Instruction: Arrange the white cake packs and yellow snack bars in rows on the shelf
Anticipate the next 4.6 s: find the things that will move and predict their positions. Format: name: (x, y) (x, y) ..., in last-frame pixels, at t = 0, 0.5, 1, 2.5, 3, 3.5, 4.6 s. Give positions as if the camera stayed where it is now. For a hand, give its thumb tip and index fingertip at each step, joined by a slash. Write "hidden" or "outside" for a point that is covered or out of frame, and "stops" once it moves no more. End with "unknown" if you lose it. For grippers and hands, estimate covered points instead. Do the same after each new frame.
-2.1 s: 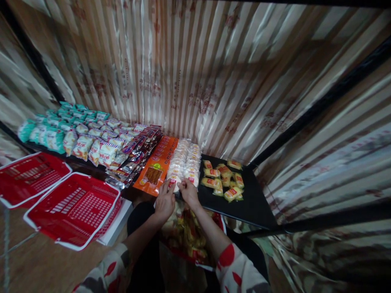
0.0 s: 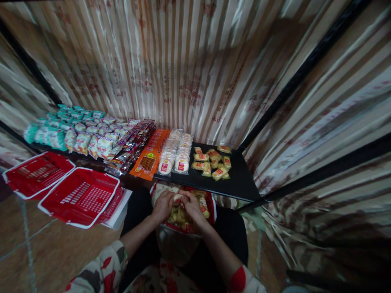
white cake pack with red label: (177, 198) (180, 199) (184, 180) (181, 170) stops
white cake pack with red label: hidden hidden hidden hidden hidden (171, 199) (184, 190)
left hand: (172, 198)/(177, 197) (178, 187)/(181, 184) (177, 186)/(181, 180) (167, 201)/(170, 193) (161, 208)/(164, 198) (163, 204)/(166, 197) (175, 197)/(180, 188)
right hand: (181, 196)/(178, 194) (185, 195)/(183, 192) (189, 178)/(188, 178) (180, 195)/(177, 192) (173, 202)/(170, 199) (176, 203)/(175, 204) (189, 190)/(187, 187)

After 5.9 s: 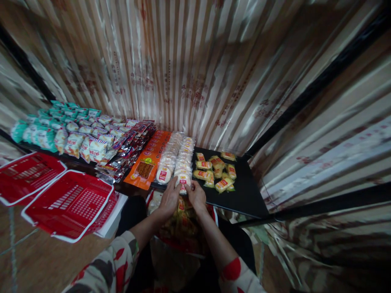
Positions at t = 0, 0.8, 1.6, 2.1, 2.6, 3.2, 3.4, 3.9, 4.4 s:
white cake pack with red label: hidden hidden (166, 218) (171, 218) (175, 210) (172, 206) (169, 203) (164, 180) (165, 178)
left hand: (178, 191)/(182, 183) (177, 195)/(182, 187) (162, 225)/(163, 212) (169, 214)/(171, 218) (172, 211)/(170, 207) (166, 210)/(169, 203) (165, 205)/(169, 198) (161, 187)/(158, 174) (164, 185)/(162, 173)
right hand: (187, 185)/(188, 184) (187, 184)/(191, 180) (174, 219)/(169, 213) (173, 220)/(171, 213) (179, 210)/(180, 209) (177, 210)/(181, 199) (173, 206)/(174, 196) (167, 184)/(167, 183) (177, 185)/(177, 176)

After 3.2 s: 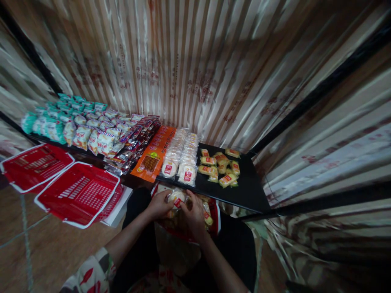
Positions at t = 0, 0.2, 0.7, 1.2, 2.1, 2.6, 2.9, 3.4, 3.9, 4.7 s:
white cake pack with red label: (177, 199) (174, 196) (169, 174) (170, 172) stops
left hand: (172, 202)/(174, 195) (172, 197)/(175, 191) (167, 180)/(164, 168) (169, 178)/(168, 167) (171, 175)/(171, 164) (170, 178)/(171, 168) (171, 206)/(175, 202) (172, 212)/(175, 203) (173, 205)/(176, 195) (171, 208)/(173, 200)
right hand: (182, 202)/(186, 192) (179, 198)/(179, 189) (173, 177)/(172, 177) (182, 179)/(182, 170) (185, 177)/(187, 168) (189, 183)/(189, 174) (183, 206)/(179, 200) (180, 204)/(176, 199) (180, 195)/(177, 194) (187, 208)/(187, 203)

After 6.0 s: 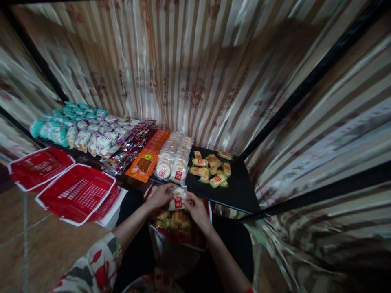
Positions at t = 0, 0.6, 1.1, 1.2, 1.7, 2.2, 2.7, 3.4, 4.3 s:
white cake pack with red label: (178, 199) (179, 181) (179, 177) stops
white cake pack with red label: hidden hidden hidden hidden hidden (158, 191) (159, 193) (165, 202) (167, 208)
left hand: (172, 197)/(179, 189) (169, 185)/(170, 175) (162, 178)/(164, 171) (162, 178)/(164, 171) (161, 179)/(164, 171) (159, 202)/(162, 196) (159, 200)/(161, 195) (162, 196)/(164, 194) (164, 210)/(169, 203)
right hand: (183, 201)/(183, 195) (183, 182)/(184, 184) (183, 179)/(184, 178) (183, 178)/(184, 178) (180, 178)/(186, 172) (176, 197)/(173, 191) (172, 208)/(167, 202) (169, 205)/(170, 198) (173, 209)/(174, 194)

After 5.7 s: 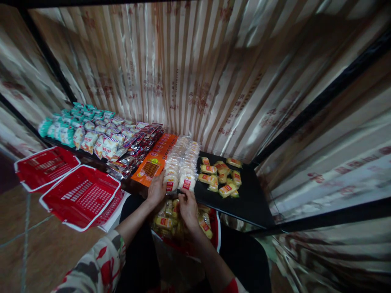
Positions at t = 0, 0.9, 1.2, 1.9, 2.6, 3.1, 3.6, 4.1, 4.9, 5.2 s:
white cake pack with red label: hidden hidden hidden hidden (159, 206) (165, 206) (173, 207) (180, 206) (185, 199) (185, 191)
left hand: (165, 183)/(165, 170) (172, 181)/(171, 175) (173, 182)/(171, 174) (171, 182)/(170, 172) (156, 217)/(160, 206) (161, 209)/(164, 209) (169, 201)/(171, 193) (179, 203)/(176, 198) (176, 207)/(174, 201) (174, 197)/(178, 189)
right hand: (181, 194)/(180, 190) (187, 186)/(188, 183) (187, 185)/(188, 183) (189, 189)/(188, 182) (172, 217)/(167, 210) (174, 216)/(170, 207) (178, 210)/(176, 209) (185, 208)/(185, 204) (191, 201)/(191, 192) (189, 190)/(189, 179)

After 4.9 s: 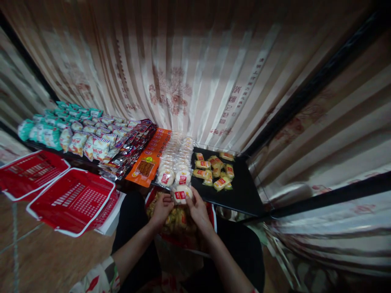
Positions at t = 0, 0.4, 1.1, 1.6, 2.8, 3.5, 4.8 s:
white cake pack with red label: (181, 195) (181, 187) (182, 183) (181, 180) (185, 181) stops
left hand: (173, 203)/(171, 198) (170, 194)/(174, 186) (170, 187)/(167, 176) (166, 181)/(164, 174) (178, 177)/(179, 168) (182, 178)/(179, 166) (183, 177)/(179, 164)
right hand: (187, 196)/(187, 188) (185, 186)/(185, 175) (184, 184)/(192, 173) (183, 182)/(189, 172) (198, 162)/(197, 152) (176, 138)/(176, 136) unknown

